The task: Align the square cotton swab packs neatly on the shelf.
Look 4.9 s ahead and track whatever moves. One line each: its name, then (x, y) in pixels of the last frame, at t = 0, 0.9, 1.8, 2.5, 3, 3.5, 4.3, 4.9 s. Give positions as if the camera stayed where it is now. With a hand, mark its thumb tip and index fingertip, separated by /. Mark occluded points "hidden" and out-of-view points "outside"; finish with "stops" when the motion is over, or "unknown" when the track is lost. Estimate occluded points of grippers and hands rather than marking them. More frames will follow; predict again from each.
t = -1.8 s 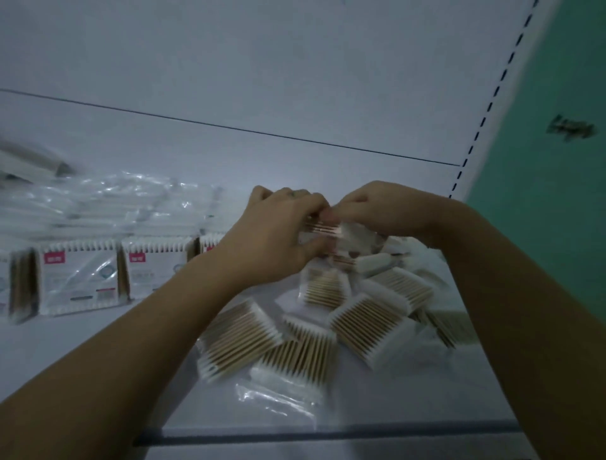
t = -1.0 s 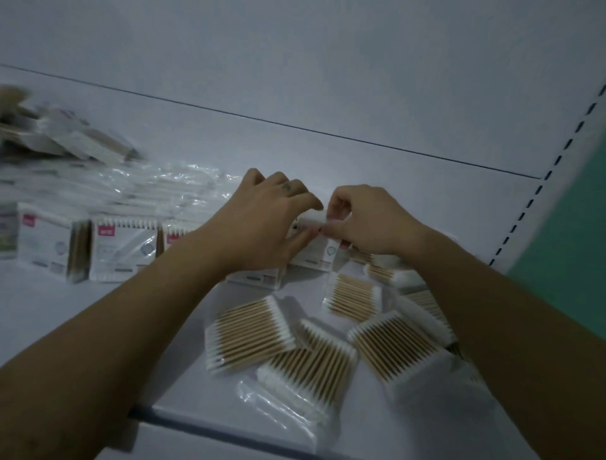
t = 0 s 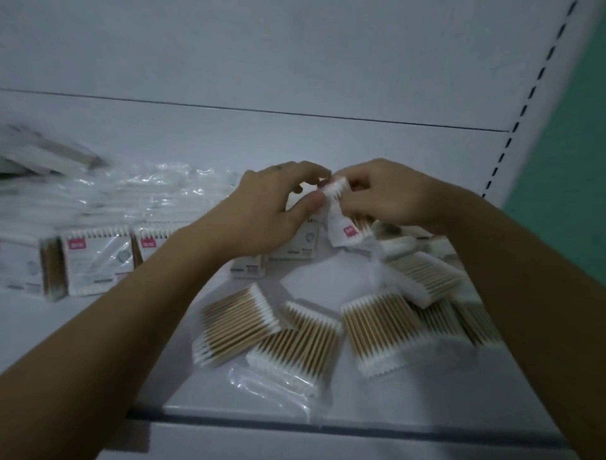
square cotton swab pack: (346, 218) (309, 197) (310, 242) (302, 244) (301, 247) (297, 242) stops
square cotton swab pack: (28, 266) (28, 266) (28, 266) (28, 266) (28, 266) (55, 265) (95, 264) outside
square cotton swab pack: (98, 260) (98, 260) (98, 260) hidden hidden hidden (160, 256) (80, 262)
left hand: (325, 189)/(330, 171) (310, 197)/(276, 158) (310, 227)/(306, 210) (241, 248)/(241, 221) (244, 245)/(243, 218) (177, 253)/(179, 202) (98, 269)/(105, 212) (14, 229)/(20, 176)
right hand: (338, 203)/(326, 205) (323, 206)/(321, 194) (328, 232)/(331, 219) (306, 232)/(324, 217) (297, 238)/(322, 222) (238, 252)/(252, 223) (146, 237)/(153, 205) (102, 238)/(111, 191)

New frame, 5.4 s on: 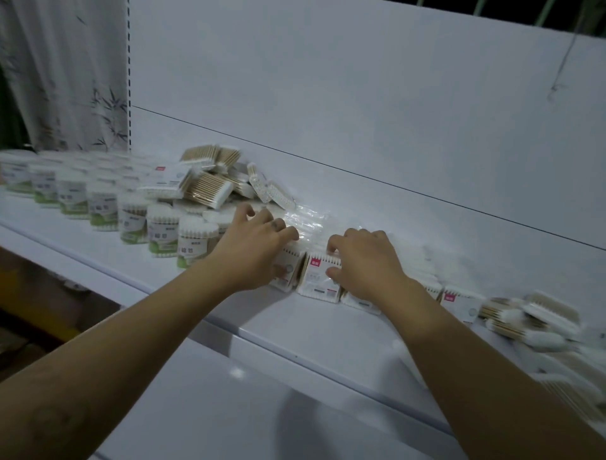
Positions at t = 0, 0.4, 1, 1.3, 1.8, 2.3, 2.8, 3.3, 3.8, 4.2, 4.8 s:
square cotton swab pack: (432, 360) (432, 360) (432, 360) (439, 361) (437, 304) (413, 302) (406, 304) (405, 298) stops
square cotton swab pack: (483, 394) (483, 394) (483, 394) (483, 394) (483, 394) (483, 394) (483, 394) (460, 364) (443, 326) (484, 329) (464, 319)
left hand: (290, 266)/(296, 230) (298, 267)/(302, 231) (412, 323)/(404, 285) (464, 401)/(448, 336) (448, 283)/(458, 312) (373, 316)/(367, 300) (385, 332)/(387, 313) (472, 377)/(472, 351) (431, 324)/(421, 284) (431, 357)/(421, 327) (436, 365)/(434, 334)
right hand: (325, 262)/(328, 247) (318, 261)/(330, 240) (402, 313)/(400, 284) (459, 368)/(447, 325) (461, 310)/(465, 293) (433, 300)/(431, 277) (427, 297)/(433, 268) (468, 384)/(450, 344) (451, 326)/(454, 300) (496, 327)/(492, 304) (486, 324)/(492, 285)

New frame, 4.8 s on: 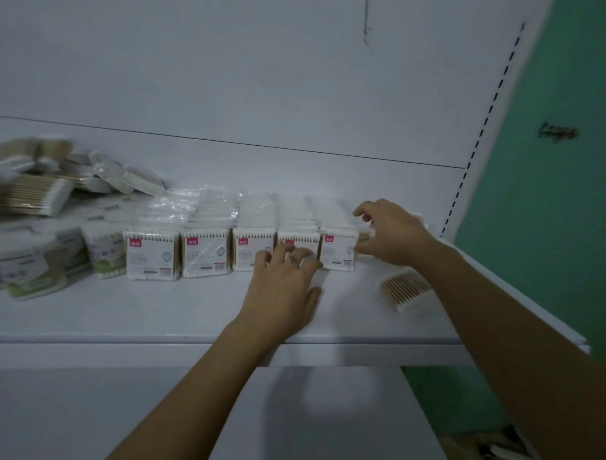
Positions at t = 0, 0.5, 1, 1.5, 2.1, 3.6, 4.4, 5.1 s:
square cotton swab pack: (405, 289) (426, 284) (381, 252) (348, 251) stops
square cotton swab pack: hidden hidden hidden hidden hidden (427, 185) (388, 206) (400, 205)
left hand: (319, 293)/(315, 269) (419, 301)/(409, 275) (346, 222)/(345, 202) (325, 264)/(327, 234) (346, 260)/(332, 233) (369, 202)/(360, 184) (363, 208)/(359, 213) (380, 213)/(372, 207)
right hand: (352, 247)/(352, 213) (435, 268)/(412, 263) (380, 246)/(381, 234) (346, 236)/(345, 221) (366, 234)/(367, 215) (380, 180)/(377, 181) (363, 214)/(353, 201) (380, 235)/(372, 220)

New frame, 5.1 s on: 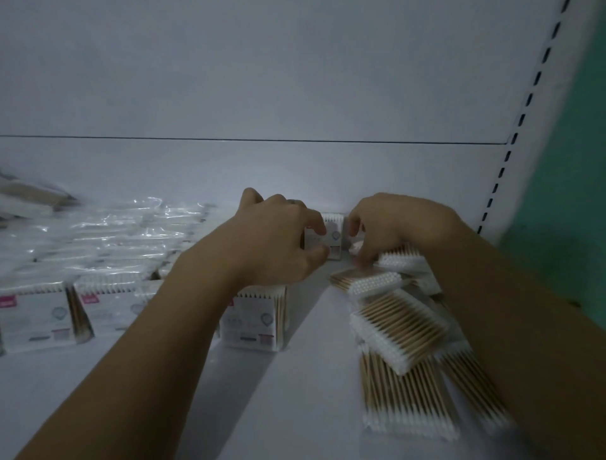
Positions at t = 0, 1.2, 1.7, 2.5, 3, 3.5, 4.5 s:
square cotton swab pack: (327, 236) (327, 236) (320, 249) (336, 235) (320, 235) stops
square cotton swab pack: (393, 252) (341, 198) (321, 196) (324, 199) (308, 184) (309, 187) (314, 189)
left hand: (331, 238)/(329, 224) (326, 215)/(311, 164) (316, 208)/(298, 190) (314, 204)/(302, 187) (306, 190)/(289, 177) (306, 194)/(289, 180) (315, 199)/(294, 184)
right hand: (354, 264)/(346, 238) (331, 175)/(328, 161) (323, 229)/(342, 234) (343, 225)/(344, 207) (336, 222)/(329, 207) (339, 229)/(349, 218) (350, 195)/(334, 157)

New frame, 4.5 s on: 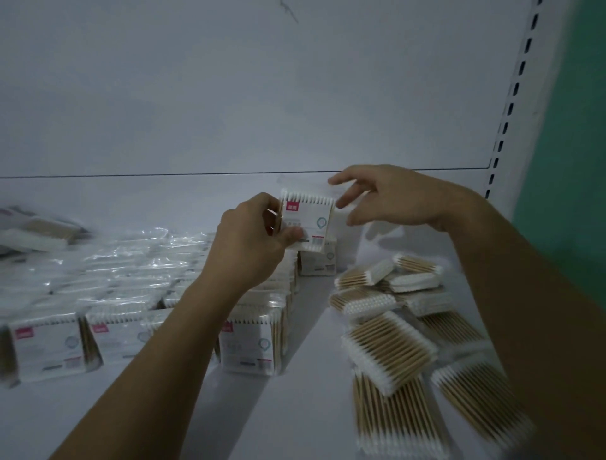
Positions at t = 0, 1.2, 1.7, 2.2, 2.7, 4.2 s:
square cotton swab pack: (305, 220) (318, 264) (319, 264) hidden hidden hidden
square cotton swab pack: (364, 275) (364, 275) (364, 275) (350, 265) (355, 245) (348, 283)
square cotton swab pack: (362, 302) (362, 302) (362, 302) (362, 302) (362, 302) (363, 260)
left hand: (309, 227)/(289, 214) (290, 249)/(300, 236) (314, 248)/(317, 234) (339, 257)/(339, 230) (332, 236)/(326, 188) (319, 251)/(322, 241)
right hand: (341, 222)/(325, 188) (331, 247)/(329, 245) (344, 256)/(341, 224) (371, 252)/(367, 248) (379, 227)/(362, 237) (387, 234)/(379, 236)

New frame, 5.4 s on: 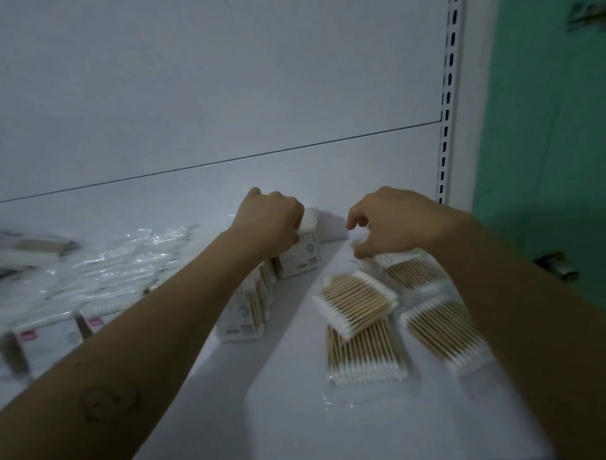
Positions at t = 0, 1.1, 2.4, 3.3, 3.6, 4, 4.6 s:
square cotton swab pack: (367, 245) (310, 219) hidden hidden hidden hidden hidden
square cotton swab pack: hidden hidden (379, 235) (344, 216) (307, 225) (302, 269) (302, 270)
square cotton swab pack: (355, 303) (355, 303) (355, 303) (355, 303) (355, 303) (351, 307) (369, 312)
left hand: (299, 227)/(294, 219) (299, 226)/(286, 187) (328, 242)/(325, 221) (326, 236)/(302, 188) (289, 224)/(271, 178) (293, 243)/(304, 222) (288, 246)/(307, 226)
right hand: (352, 253)/(345, 224) (315, 211)/(313, 189) (376, 242)/(364, 224) (360, 175)/(345, 163) (335, 220)/(332, 207) (318, 304)/(320, 271) (333, 308)/(343, 294)

